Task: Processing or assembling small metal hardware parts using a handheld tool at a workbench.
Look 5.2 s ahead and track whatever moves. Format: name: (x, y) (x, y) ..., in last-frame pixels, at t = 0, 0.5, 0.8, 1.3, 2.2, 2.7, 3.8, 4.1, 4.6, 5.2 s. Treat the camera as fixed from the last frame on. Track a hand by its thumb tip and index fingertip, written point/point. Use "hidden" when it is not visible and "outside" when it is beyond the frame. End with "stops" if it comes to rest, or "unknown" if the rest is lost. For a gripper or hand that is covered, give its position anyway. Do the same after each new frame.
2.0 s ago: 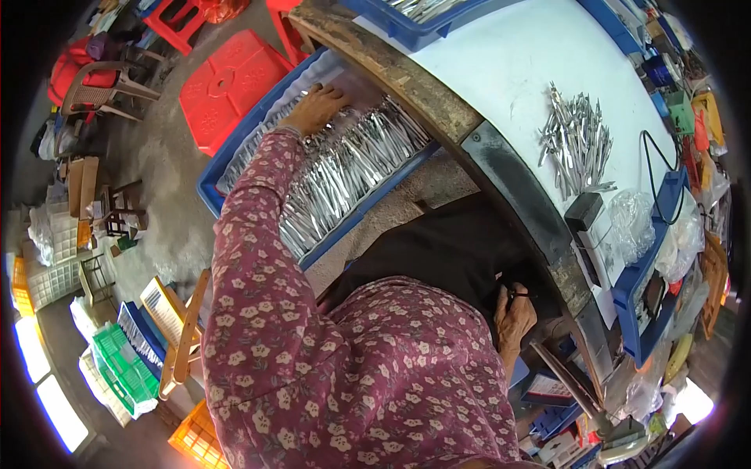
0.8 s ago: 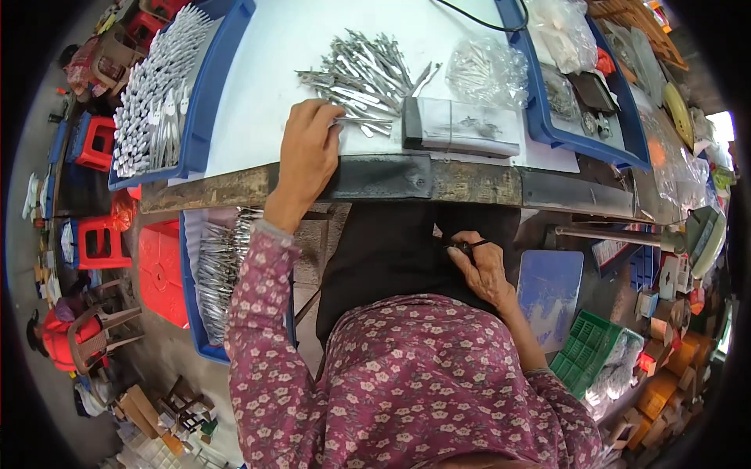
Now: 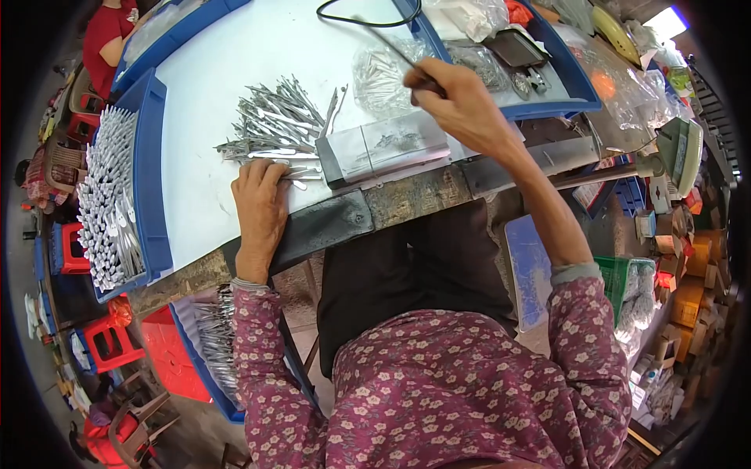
dark-handled screwdriver: (415, 70) (372, 84) (369, 72) (388, 52) (436, 75) (433, 119) (455, 119) (463, 147) (422, 187) (395, 195)
slim silver metal part: (295, 171) (299, 172) (292, 174) (331, 151) (375, 164) (373, 168) (402, 179) (356, 180) (375, 187) (358, 186)
left hand: (283, 184)/(284, 169) (286, 186)/(289, 173) (275, 182)/(274, 169) (303, 182)/(316, 146) (359, 177)/(356, 145) (371, 176)/(369, 140) (405, 197)/(404, 188) (364, 184)/(372, 176) (372, 198)/(372, 191) (364, 192)/(362, 184)
right hand: (422, 91)/(416, 85) (392, 88)/(390, 80) (390, 82)/(397, 77) (390, 72)/(392, 75) (408, 94)/(410, 95) (415, 146)/(413, 135) (409, 140)/(406, 129) (416, 169)/(414, 160) (398, 196)/(398, 184) (400, 204)/(385, 191)

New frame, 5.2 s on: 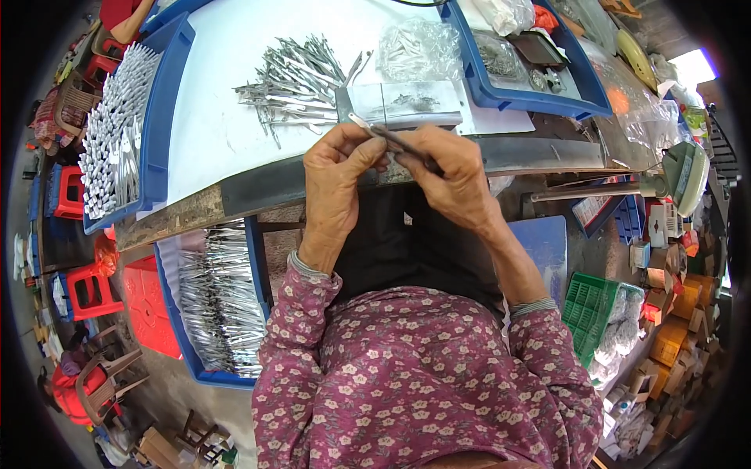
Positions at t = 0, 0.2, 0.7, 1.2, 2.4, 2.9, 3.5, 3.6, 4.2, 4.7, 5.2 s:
dark-handled screwdriver: (405, 147) (407, 125) (447, 61) (462, 46) (444, 18) (400, 48) (422, 31) (433, 28) (459, 77) (461, 84) (433, 79)
slim silver metal part: (371, 130) (377, 114) (391, 104) (388, 104) (422, 98) (244, 145) (198, 124) (205, 127) stops
left hand: (375, 139)/(373, 133) (375, 117)/(371, 111) (378, 117)/(376, 111) (378, 117)/(376, 114) (398, 115)/(399, 109) (272, 141)/(268, 137) (208, 137)/(204, 133) (224, 122)/(220, 117) (296, 98)/(305, 86) (293, 100)/(298, 92) (306, 94)/(310, 86)
right hand: (408, 157)/(396, 139) (421, 128)/(406, 117) (408, 72)/(404, 63) (404, 68)/(418, 52) (436, 41)/(439, 35) (425, 58)/(423, 56) (428, 52)/(432, 47) (428, 57)/(431, 55) (428, 108)/(428, 96) (429, 107)/(427, 94) (448, 99)/(447, 91)

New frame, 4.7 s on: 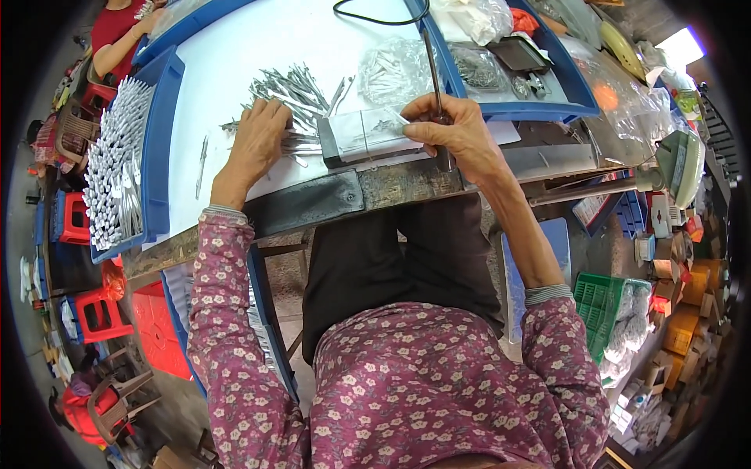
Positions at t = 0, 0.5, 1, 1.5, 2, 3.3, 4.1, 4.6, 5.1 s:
dark-handled screwdriver: (438, 103) (411, 100) (387, 88) (390, 130) (391, 156) (397, 82) (490, 80) (463, 54) (370, 69)
slim silver metal part: hidden (290, 121) (336, 155) (350, 160) (371, 161) (378, 135) (390, 132) (397, 131) (309, 141)
left hand: (281, 131)/(285, 123) (289, 128)/(292, 120) (332, 156)/(340, 147) (338, 154)/(348, 147) (359, 158)/(361, 150) (368, 138)/(365, 136) (362, 140)/(361, 139) (379, 136)/(381, 129) (290, 160)/(288, 153)
right hand: (407, 130)/(406, 117) (427, 119)/(427, 111) (391, 112)/(394, 107) (367, 160)/(374, 145) (376, 169)/(379, 153) (377, 104)/(376, 88) (420, 87)/(436, 78) (435, 66)/(443, 65) (395, 73)/(395, 72)

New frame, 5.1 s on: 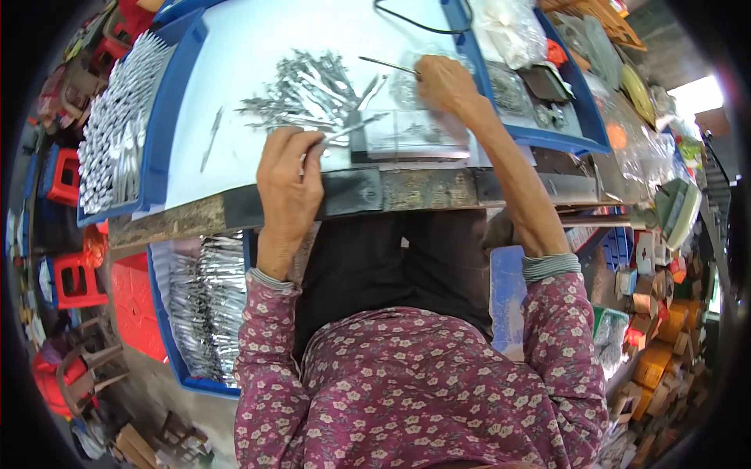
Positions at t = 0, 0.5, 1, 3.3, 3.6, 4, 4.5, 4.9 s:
dark-handled screwdriver: (406, 70) (407, 76) (420, 58) (463, 141) (445, 166) (442, 144) (481, 110) (460, 100)
slim silver metal part: (346, 130) (217, 133) stops
slim silver metal part: hidden hidden hidden (441, 169) (437, 162) (436, 144) (435, 141) (422, 142)
left hand: (319, 146)/(318, 138) (205, 153)/(202, 150) (274, 98)/(271, 95) (406, 139)/(417, 151) (408, 138)/(417, 149) (418, 133)/(417, 138) (400, 140)/(403, 135) (405, 142)/(405, 139)
right hand: (430, 79)/(429, 78) (433, 84)/(435, 80) (434, 72)/(441, 70) (453, 161)/(454, 152) (455, 173)/(450, 164) (460, 152)/(455, 146) (457, 123)/(452, 110) (436, 118)/(441, 104)

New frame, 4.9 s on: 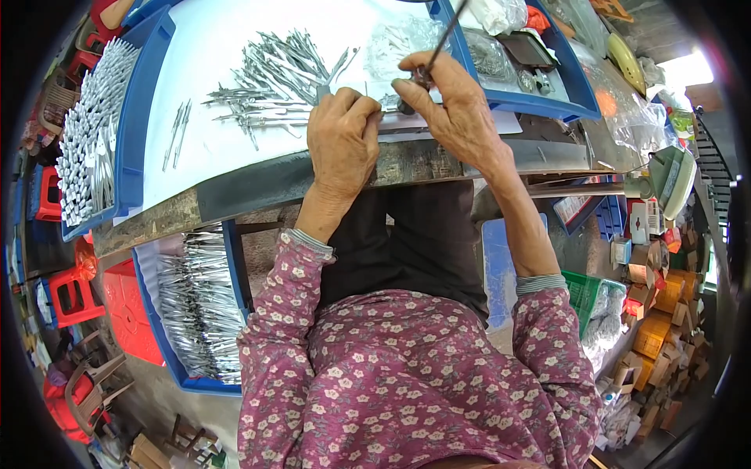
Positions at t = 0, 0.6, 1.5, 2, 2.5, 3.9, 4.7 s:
dark-handled screwdriver: (428, 64) (446, 74) (458, 29) (376, 35) (391, 26) (406, 81) (426, 113)
slim silver metal part: (388, 111) (393, 111) (416, 105) (248, 113) (184, 133) stops
slim silver metal part: hidden hidden hidden hidden hidden (296, 101) (374, 123)
left hand: (374, 114)/(374, 111) (376, 114)/(375, 114) (390, 115)/(391, 110) (237, 136)/(232, 130) (170, 158)/(167, 158) (290, 139)/(291, 133) (385, 166)/(376, 161)
right hand: (403, 85)/(408, 70) (414, 84)/(432, 85) (440, 40)/(445, 39) (390, 48)/(400, 46) (399, 41)/(411, 44) (379, 103)/(380, 96) (395, 135)/(401, 115)

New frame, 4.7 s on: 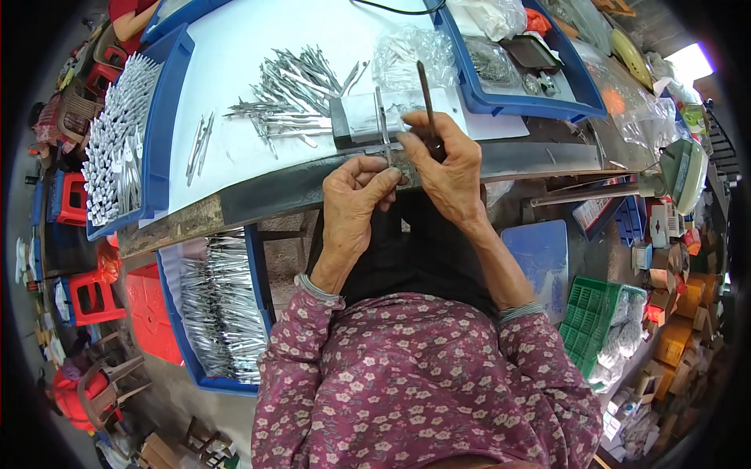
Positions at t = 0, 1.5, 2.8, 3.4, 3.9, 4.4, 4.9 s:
dark-handled screwdriver: (431, 120) (413, 147) (389, 110) (414, 88) (418, 67) (420, 75) (409, 75)
slim silver metal part: (384, 131) (382, 150) (381, 112) (383, 116) stops
left hand: (395, 171)/(387, 167) (407, 189)/(396, 186) (368, 119)/(364, 112) (366, 123)/(362, 119) stops
right hand: (403, 141)/(408, 123) (392, 164)/(395, 143) (416, 115)/(400, 108) (409, 111)/(399, 98) (391, 86)/(383, 70) (393, 93)/(405, 81) (383, 89)/(397, 81)

